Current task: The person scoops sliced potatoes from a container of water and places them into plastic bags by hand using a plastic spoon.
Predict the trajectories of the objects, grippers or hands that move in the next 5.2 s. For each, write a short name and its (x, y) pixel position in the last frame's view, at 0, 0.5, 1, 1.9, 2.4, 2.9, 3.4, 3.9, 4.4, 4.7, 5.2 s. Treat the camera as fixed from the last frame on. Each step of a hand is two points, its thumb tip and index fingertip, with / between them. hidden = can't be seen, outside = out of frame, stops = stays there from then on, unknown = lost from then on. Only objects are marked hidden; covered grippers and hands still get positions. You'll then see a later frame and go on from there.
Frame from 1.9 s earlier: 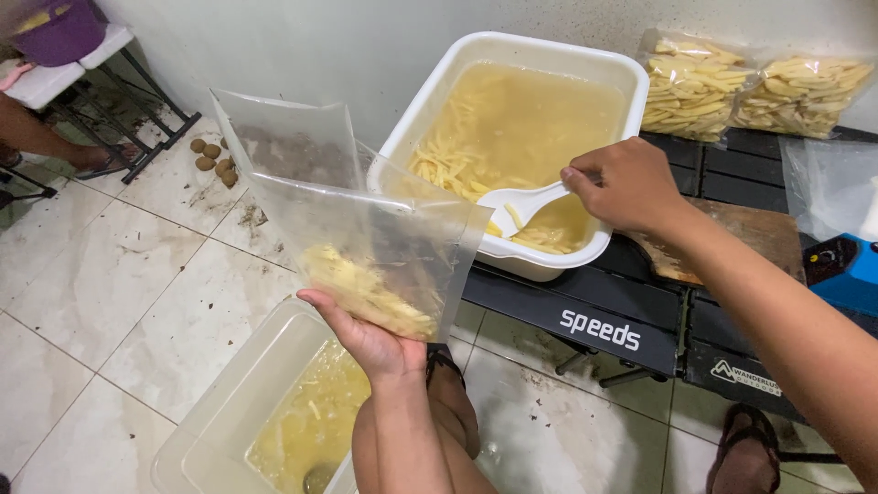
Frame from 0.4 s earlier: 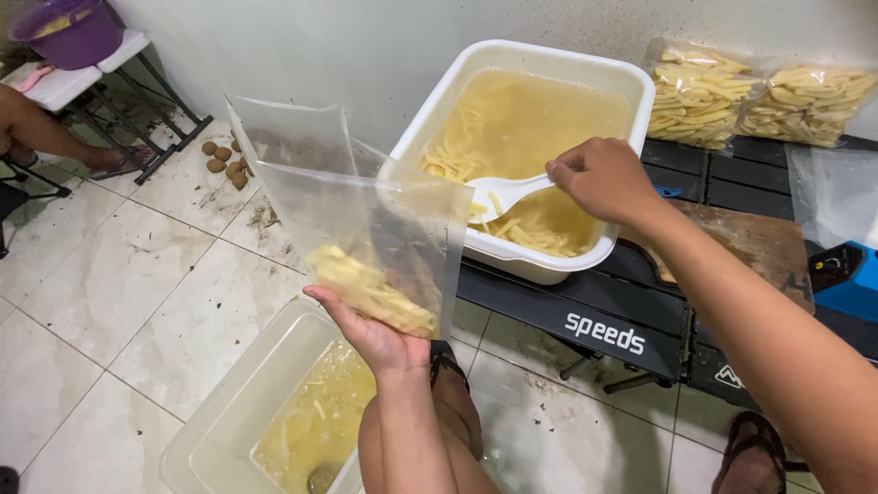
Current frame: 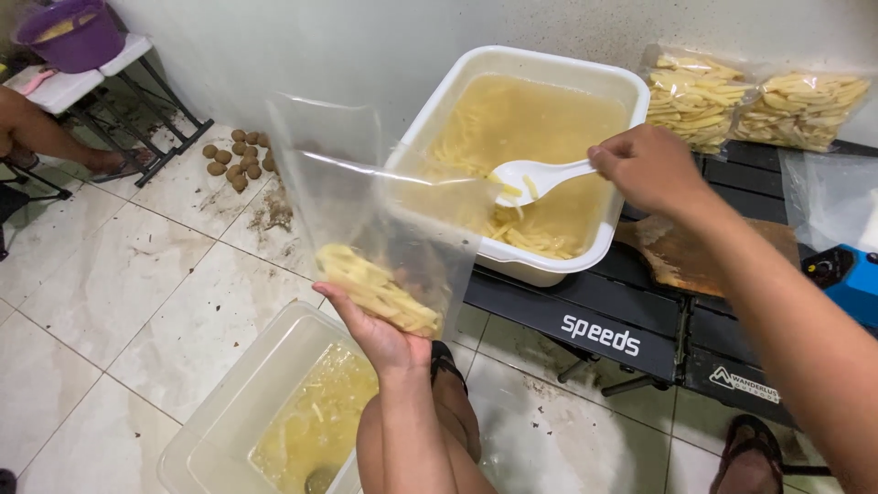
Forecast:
clear plastic bag of potato strips: (377, 231) (453, 225) (446, 229) (450, 227) (433, 234) (437, 226) (443, 224) (446, 230) (430, 224) (382, 221) (288, 241)
white plastic spoon: (546, 176) (639, 86) (576, 106) (574, 114) (493, 209) (501, 198) (495, 185) (483, 232) (512, 143) (557, 95) (543, 167)
few potato strips: (513, 188) (579, 98) (515, 130) (521, 139) (438, 246) (432, 262) hidden hidden hidden hidden hidden
left hand: (318, 287)/(341, 261) (360, 276)/(395, 252) (364, 273)/(398, 252) (371, 272)/(401, 250) (363, 271)/(400, 251) (379, 271)/(403, 249) (390, 275)/(416, 255) (395, 275)/(417, 255) (370, 279)/(393, 258) (323, 297)/(357, 264) (288, 322)/(325, 259)
right hand: (603, 156)/(611, 185) (734, 43)/(724, 58) (657, 55)/(663, 74) (651, 59)/(660, 90) (528, 180)/(542, 173) (532, 176)/(532, 160) (517, 160)/(516, 153) (488, 204)/(489, 196) (567, 89)/(558, 81) (626, 77)/(620, 84) (581, 164)/(558, 156)

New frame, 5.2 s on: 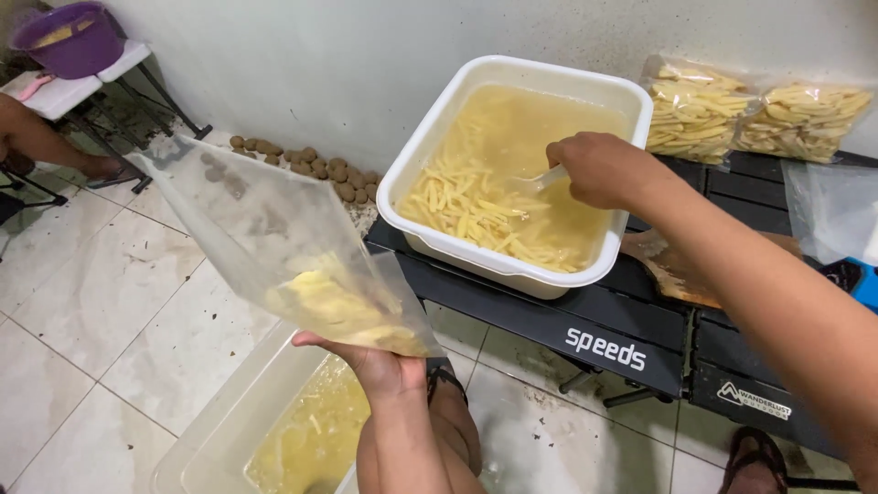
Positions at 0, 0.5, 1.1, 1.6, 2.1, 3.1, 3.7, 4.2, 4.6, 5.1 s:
clear plastic bag of potato strips: (291, 254) (295, 248) (304, 245) (309, 245) (307, 246) (318, 251) (329, 250) stops
white plastic spoon: (546, 178) (557, 193) (589, 194) (582, 218) (566, 208) (591, 212) (575, 215) (556, 221) (570, 204) (572, 233)
spoonful of potato strips: hidden hidden hidden hidden hidden hidden hidden hidden (521, 222) (522, 251)
left hand: (291, 338)/(327, 271) (297, 331)/(324, 277) (320, 321)/(334, 280) (333, 317)/(344, 282) (329, 321)/(341, 285) (328, 322)/(341, 286) (332, 320)/(346, 283) (326, 319)/(345, 280) (326, 318)/(343, 280) (331, 319)/(353, 276)
right hand: (584, 177)/(562, 168) (592, 176)/(581, 186) (617, 174)/(633, 169) (614, 193)/(630, 191) (591, 198)/(603, 203) (619, 193)/(639, 200) (605, 193)/(619, 191) (590, 206)/(600, 214) (608, 192)/(611, 199) (604, 219)/(620, 220)

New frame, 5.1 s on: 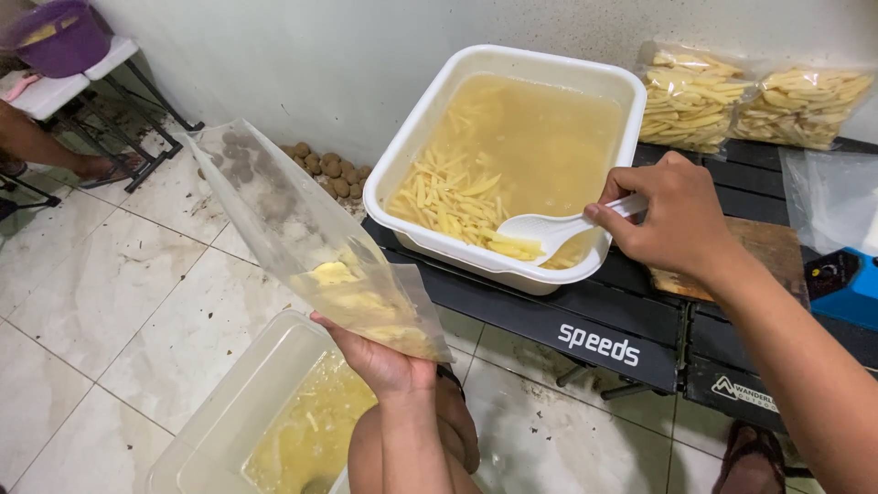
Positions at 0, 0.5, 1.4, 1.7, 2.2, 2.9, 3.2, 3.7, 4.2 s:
clear plastic bag of potato strips: (316, 250) (360, 248) (461, 226) (466, 227) (472, 226) (481, 232) (483, 234) (702, 263) (874, 302)
white plastic spoon: (565, 228) (563, 231) (638, 116) (629, 115) (619, 120) (543, 226) (531, 262) (744, 294) (873, 354)
spoonful of potato strips: (514, 247) (515, 248) (574, 126) (557, 127) (545, 134) (487, 259) (480, 303) hidden hidden
left hand: (320, 321)/(343, 276) (331, 323)/(358, 270) (388, 297)/(393, 273) (400, 290)/(404, 272) (401, 290)/(408, 268) (416, 287)/(420, 268) (416, 291)/(420, 280) (575, 304)/(563, 275) (707, 307)/(717, 299)
right hand: (597, 213)/(614, 213) (594, 211)/(613, 215) (702, 93)/(715, 101) (691, 85)/(704, 93) (677, 93)/(691, 106) (594, 192)/(596, 199) (577, 248)/(577, 223) outside/(861, 252) outside

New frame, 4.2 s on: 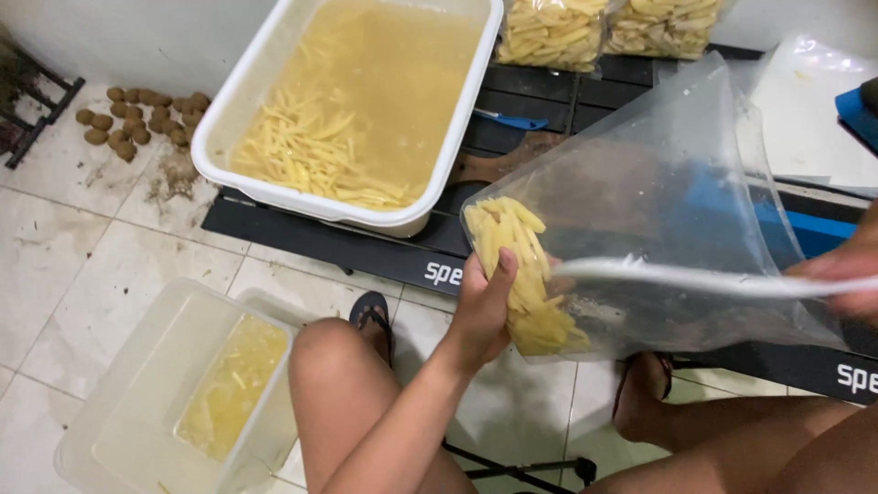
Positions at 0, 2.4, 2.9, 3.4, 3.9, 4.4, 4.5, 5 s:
clear plastic bag of potato strips: (652, 233) (108, 225) (100, 186) (170, 168) (204, 154) (211, 160) (214, 160) (221, 158)
white plastic spoon: (686, 279) (724, 130) (369, 144) (335, 138) (391, 153) (422, 135) (430, 129) (398, 163)
left hand: (505, 254)/(534, 243) (201, 246)/(234, 215) (89, 272)/(150, 203) (118, 240)/(173, 199) (142, 226)/(185, 192) (143, 228)/(191, 194) (143, 228)/(188, 196) (151, 225)/(197, 193)
right hand: (778, 306)/(754, 287) (729, 219)/(707, 172) (402, 127)/(395, 120) (356, 140)/(354, 139) (425, 129)/(416, 134) (469, 112)/(455, 102) (472, 98)/(461, 88) (431, 142)/(427, 140)

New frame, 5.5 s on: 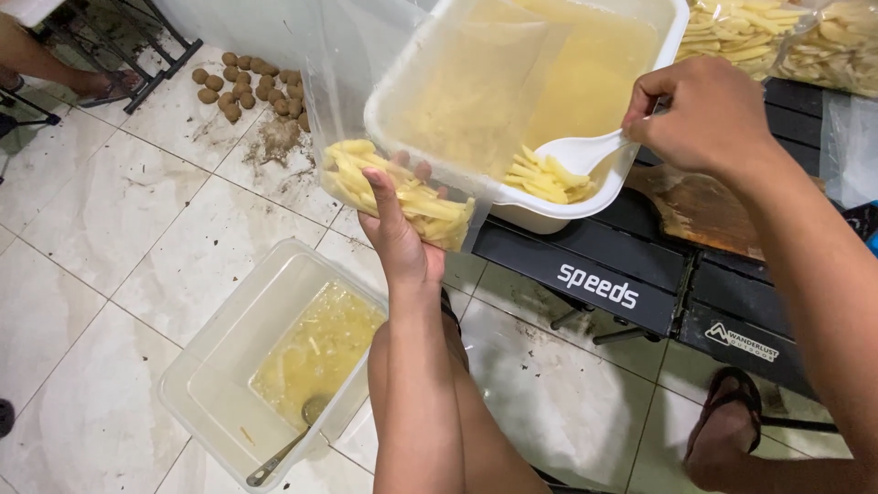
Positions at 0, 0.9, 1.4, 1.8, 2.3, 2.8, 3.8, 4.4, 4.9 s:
clear plastic bag of potato strips: (428, 121) (423, 122) (416, 122) (417, 123) (418, 123) (404, 122) (518, 134) (505, 132) (481, 130)
white plastic spoon: (593, 148) (589, 144) (576, 166) (574, 171) (561, 188) (569, 170) (713, 15) (554, 112) (521, 133)
spoonful of potato strips: (551, 172) (542, 155) (532, 181) (530, 182) (530, 187) (528, 179) (647, 24) (495, 147) (464, 181)
left hand: (372, 179)/(383, 156) (374, 178)/(385, 160) (367, 180)/(389, 169) (368, 180)/(393, 169) (372, 179)/(389, 162) (367, 180)/(383, 167) (447, 180)/(440, 170) (450, 177)/(448, 170) (426, 182)/(434, 174)
right hand: (646, 132)/(637, 131) (648, 139)/(643, 139) (621, 158)/(625, 154) (619, 166)/(623, 165) (604, 191)/(606, 191) (620, 171)/(619, 169) outside/(810, 11) (616, 89)/(605, 74) (566, 132)/(554, 88)

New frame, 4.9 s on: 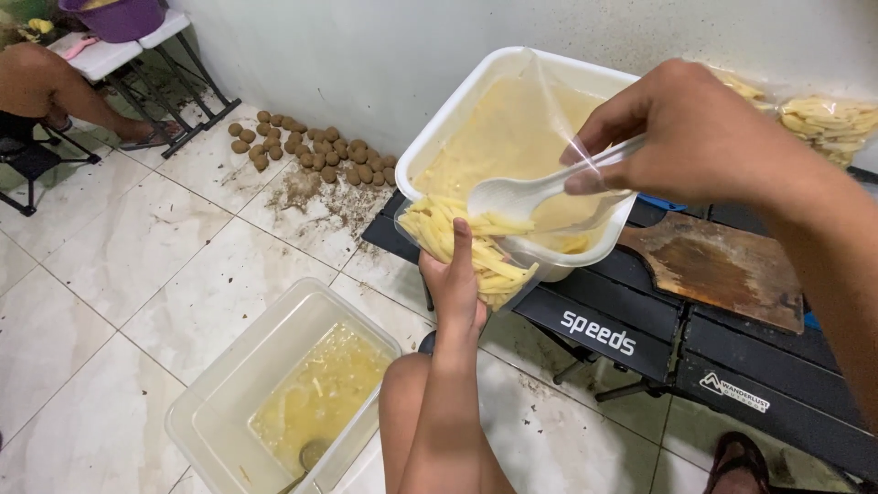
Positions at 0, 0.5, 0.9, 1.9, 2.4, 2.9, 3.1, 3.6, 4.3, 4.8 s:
clear plastic bag of potato strips: (508, 185) (521, 183) (542, 195) (509, 184) (553, 192) (581, 135) (594, 113) (591, 87) (575, 93) (565, 94)
white plastic spoon: (546, 188) (583, 170) (582, 197) (685, 165) (718, 155) (606, 156) (604, 135) (593, 121) (576, 123) (568, 125)
left hand: (459, 224)/(462, 219) (448, 228)/(468, 218) (457, 236)/(474, 221) (444, 231)/(443, 226) (473, 242)/(476, 230) (520, 136)/(498, 127) (538, 99)/(505, 72) (555, 71)/(526, 62) (557, 70)/(533, 41) (551, 72)/(525, 44)
right hand: (584, 189)/(575, 155) (661, 132)/(659, 107) (655, 159)/(649, 140) unknown

